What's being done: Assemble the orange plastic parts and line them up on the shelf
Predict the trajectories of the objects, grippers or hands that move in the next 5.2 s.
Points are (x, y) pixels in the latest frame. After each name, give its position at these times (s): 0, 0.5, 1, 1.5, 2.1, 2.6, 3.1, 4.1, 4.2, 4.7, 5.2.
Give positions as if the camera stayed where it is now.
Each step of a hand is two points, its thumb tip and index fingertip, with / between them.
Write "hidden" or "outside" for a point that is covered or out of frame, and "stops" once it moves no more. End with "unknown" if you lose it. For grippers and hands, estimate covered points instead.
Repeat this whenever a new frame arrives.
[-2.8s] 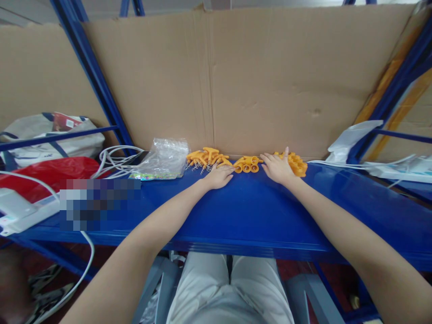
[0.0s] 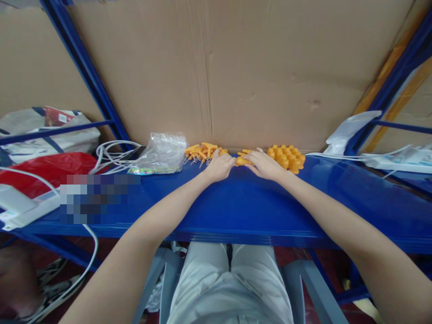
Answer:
orange T-handle corkscrew: (236, 160) (236, 160) (238, 155) (238, 158) (234, 166) (238, 163) (232, 169) (230, 168) (230, 168) (223, 163) (217, 156)
orange plastic sleeve: (245, 161) (246, 161) (247, 154) (246, 157) (243, 164) (244, 163) hidden hidden hidden (269, 146) (274, 151)
left hand: (232, 163)/(234, 164) (233, 162)/(234, 164) (236, 158)/(237, 157) (239, 160)/(237, 165) (236, 165)/(235, 174) (238, 165)/(236, 165) (241, 165)/(240, 171) (242, 163)/(239, 165) (242, 163)/(240, 166) (232, 158)/(233, 159) (222, 156)/(222, 158)
right hand: (245, 164)/(239, 160) (244, 163)/(240, 158) (248, 157)/(244, 150) (253, 157)/(242, 151) (246, 165)/(241, 164) (244, 164)/(238, 162) (247, 162)/(239, 164) (246, 161)/(238, 162) (246, 160)/(238, 163) (266, 147)/(265, 145) (272, 153)/(271, 150)

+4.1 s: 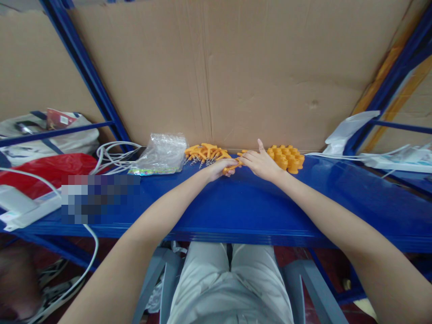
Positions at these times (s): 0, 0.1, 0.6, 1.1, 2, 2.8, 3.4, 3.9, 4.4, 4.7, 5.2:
orange T-handle corkscrew: (229, 168) (229, 168) (222, 163) (216, 156) (218, 140) (219, 142) hidden hidden hidden hidden hidden
orange plastic sleeve: hidden hidden (268, 146) (274, 151) (275, 155) hidden hidden hidden hidden hidden hidden
orange plastic sleeve: (236, 162) (236, 162) (236, 162) (236, 162) (236, 162) (236, 162) (236, 162) (236, 162) (236, 162) (237, 148) (235, 129)
left hand: (241, 163)/(239, 165) (242, 163)/(239, 166) (232, 158)/(232, 159) (222, 156)/(221, 159) (221, 155)/(221, 147) (220, 156)/(222, 148) (224, 154)/(227, 153) (227, 154)/(229, 155) (240, 160)/(238, 160) (239, 152)/(237, 148) (232, 133)/(238, 119)
right hand: (245, 161)/(237, 163) (246, 161)/(238, 163) (265, 147)/(264, 146) (272, 153)/(270, 150) (272, 157)/(273, 156) (271, 155)/(271, 155) (255, 166)/(248, 159) (253, 167)/(246, 160) (254, 167)/(246, 161) (254, 167)/(247, 162) (254, 159)/(249, 152)

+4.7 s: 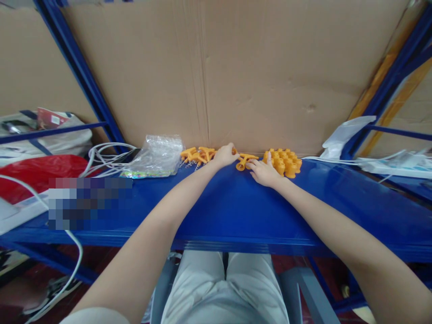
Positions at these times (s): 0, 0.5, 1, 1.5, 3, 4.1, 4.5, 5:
orange T-handle corkscrew: hidden hidden (210, 151) (224, 157) (231, 167) (224, 172) (225, 171) (223, 168)
orange plastic sleeve: (234, 151) (232, 131) (235, 144) (238, 157) (242, 165) stops
left hand: (236, 154)/(234, 151) (229, 135)/(235, 121) (236, 162)/(251, 150) (223, 157)/(230, 155) (230, 168)/(231, 174) (235, 166)/(235, 168) (235, 168)/(235, 167) (230, 167)/(232, 166)
right hand: (251, 170)/(244, 165) (251, 162)/(246, 155) (239, 160)/(239, 155) (241, 158)/(242, 154) (241, 169)/(238, 164) (241, 163)/(234, 166) (242, 163)/(236, 166) (241, 167)/(236, 165)

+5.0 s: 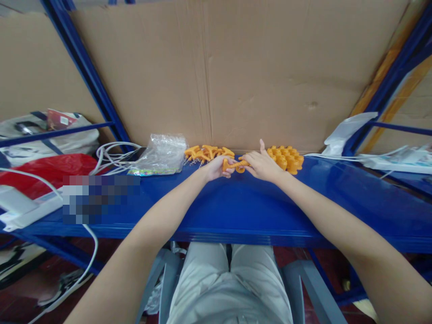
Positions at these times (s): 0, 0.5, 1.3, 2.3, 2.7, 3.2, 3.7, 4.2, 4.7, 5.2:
orange T-handle corkscrew: (226, 165) (225, 165) (219, 161) (221, 162) (216, 153) (215, 142) hidden hidden hidden hidden
orange plastic sleeve: (244, 163) (250, 160) (270, 155) (275, 158) (275, 156) hidden hidden hidden hidden hidden
orange T-handle corkscrew: hidden hidden (244, 157) (244, 157) (244, 157) (244, 157) (239, 160) (238, 160) (235, 158) (236, 162)
orange plastic sleeve: (240, 169) (240, 169) (240, 169) (240, 169) (240, 169) (240, 169) (245, 167) (246, 166) (243, 160) (244, 162)
left hand: (233, 165)/(235, 163) (230, 165)/(234, 161) (227, 154)/(225, 155) (228, 157)/(227, 158) (221, 155)/(224, 151) (219, 153)/(219, 146) (217, 165)/(219, 153) (224, 163)/(229, 155) (231, 161)/(236, 159) (234, 165)/(235, 166)
right hand: (243, 164)/(239, 163) (252, 158)/(246, 160) (267, 157)/(265, 155) (274, 160)/(273, 163) (273, 160)/(274, 162) (251, 164)/(247, 160) (245, 169)/(240, 169) (247, 166)/(243, 167) (251, 159)/(241, 160) (247, 165)/(241, 162)

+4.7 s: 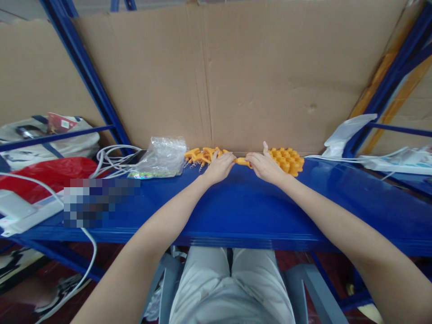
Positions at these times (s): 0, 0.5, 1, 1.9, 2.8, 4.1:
orange T-handle corkscrew: (236, 160) (236, 165) (236, 165) (237, 168) (222, 165) hidden
orange plastic sleeve: (244, 162) (245, 165) (245, 163) (246, 163) (273, 153) hidden
left hand: (232, 164)/(236, 162) (234, 167)/(235, 168) (239, 166)/(238, 169) (243, 167)/(243, 171) (228, 159)/(229, 161) (222, 168)/(225, 159)
right hand: (252, 161)/(241, 162) (247, 167)/(241, 164) (247, 163)/(242, 164) (251, 161)/(242, 163) (267, 153)/(267, 150) (254, 167)/(248, 166)

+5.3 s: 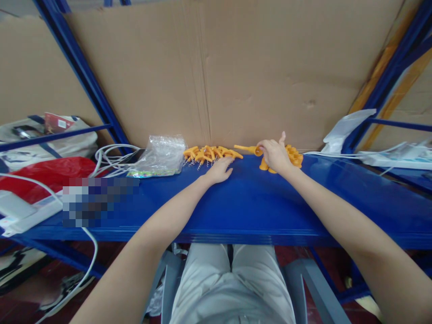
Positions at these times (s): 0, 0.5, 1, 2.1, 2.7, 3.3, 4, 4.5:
orange T-handle corkscrew: (241, 148) (233, 154) (233, 156) (236, 162) (234, 164) (233, 163) (223, 159) hidden
orange plastic sleeve: (257, 150) (246, 157) (243, 158) (242, 161) (241, 163) (241, 161) (257, 154) (263, 151)
left hand: (231, 167)/(236, 160) (234, 160)/(237, 159) (232, 162)/(232, 164) (235, 165)/(234, 166) (236, 166)/(234, 167) (234, 164)/(232, 166) (225, 157)/(231, 157) (228, 164)/(228, 157)
right hand: (261, 147)/(255, 150) (251, 151)/(243, 154) (245, 159)/(244, 155) (248, 160)/(240, 162) (244, 164)/(237, 162) (247, 160)/(235, 159) (255, 155)/(252, 152) (260, 152)/(259, 149)

